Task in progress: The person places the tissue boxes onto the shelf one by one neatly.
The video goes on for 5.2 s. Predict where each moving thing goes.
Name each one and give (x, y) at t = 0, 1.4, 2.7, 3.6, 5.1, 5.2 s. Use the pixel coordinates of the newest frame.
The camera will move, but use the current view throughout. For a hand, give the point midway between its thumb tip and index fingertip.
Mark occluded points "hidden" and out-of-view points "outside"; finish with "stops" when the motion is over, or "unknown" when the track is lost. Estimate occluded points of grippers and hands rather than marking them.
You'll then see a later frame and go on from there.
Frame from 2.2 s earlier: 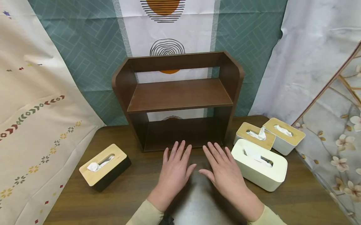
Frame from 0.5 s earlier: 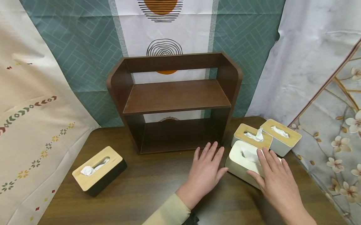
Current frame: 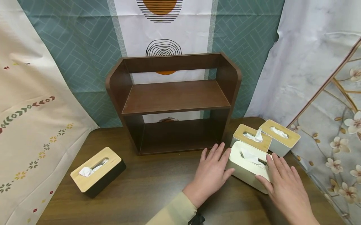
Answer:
cream tissue box: (252, 164) (258, 167) (256, 169) (250, 171) (220, 162) (218, 162)
left hand: (231, 159) (239, 161) (238, 161) (232, 163) (202, 158) (200, 157)
right hand: (260, 166) (270, 174) (270, 174) (266, 175) (234, 163) (231, 161)

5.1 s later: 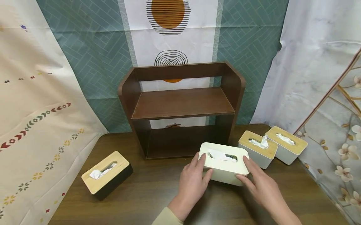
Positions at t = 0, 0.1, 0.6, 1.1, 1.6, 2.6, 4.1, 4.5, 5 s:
cream tissue box: (224, 163) (222, 162) (212, 156) (207, 150) (202, 144) (200, 139) (203, 138) stops
left hand: (207, 162) (205, 161) (197, 158) (192, 153) (188, 147) (187, 142) stops
right hand: (239, 167) (236, 166) (226, 157) (219, 149) (214, 142) (209, 136) (215, 146) stops

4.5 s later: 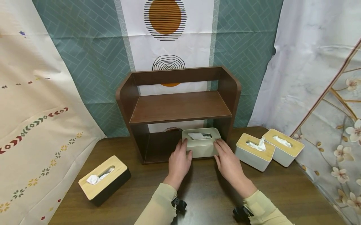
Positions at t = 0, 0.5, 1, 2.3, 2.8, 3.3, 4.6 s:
left hand: (188, 145) (187, 146) (181, 150) (150, 161) (136, 166) (122, 171) (92, 186)
right hand: (213, 150) (212, 150) (204, 152) (177, 162) (165, 165) (154, 168) (131, 175)

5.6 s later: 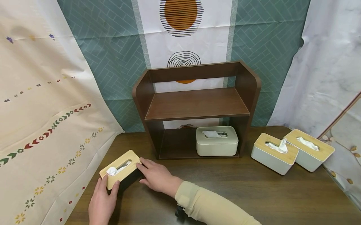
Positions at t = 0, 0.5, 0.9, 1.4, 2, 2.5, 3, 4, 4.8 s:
black tissue box with wooden lid: (122, 171) (123, 171) (124, 172) (129, 175) (136, 177) (146, 177) (159, 175) (176, 162) (179, 155)
left hand: (110, 179) (109, 180) (110, 180) (113, 180) (122, 182) (131, 182) (144, 179) (164, 164) (168, 157)
right hand: (136, 173) (136, 173) (135, 176) (139, 178) (148, 181) (158, 182) (170, 182) (187, 171) (188, 166)

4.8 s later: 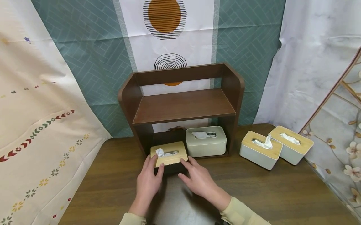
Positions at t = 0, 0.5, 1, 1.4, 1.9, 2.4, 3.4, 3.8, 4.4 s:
black tissue box with wooden lid: (169, 157) (168, 155) (167, 154) (167, 150) (166, 147) stops
left hand: (158, 161) (156, 159) (156, 161) (153, 158) (153, 156) (153, 156) (154, 157) (159, 157) (177, 157)
right hand: (179, 168) (177, 167) (178, 168) (176, 164) (175, 160) (175, 160) (175, 164) (179, 167) (198, 167)

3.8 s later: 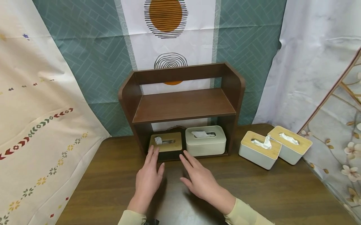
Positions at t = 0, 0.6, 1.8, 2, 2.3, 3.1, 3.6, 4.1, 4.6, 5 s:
left hand: (159, 157) (176, 156) (212, 158) (217, 158) (225, 157) (242, 155) (246, 153) stops
right hand: (178, 167) (198, 167) (239, 164) (245, 163) (254, 163) (265, 163) (265, 162) (264, 163) (264, 164) (264, 166)

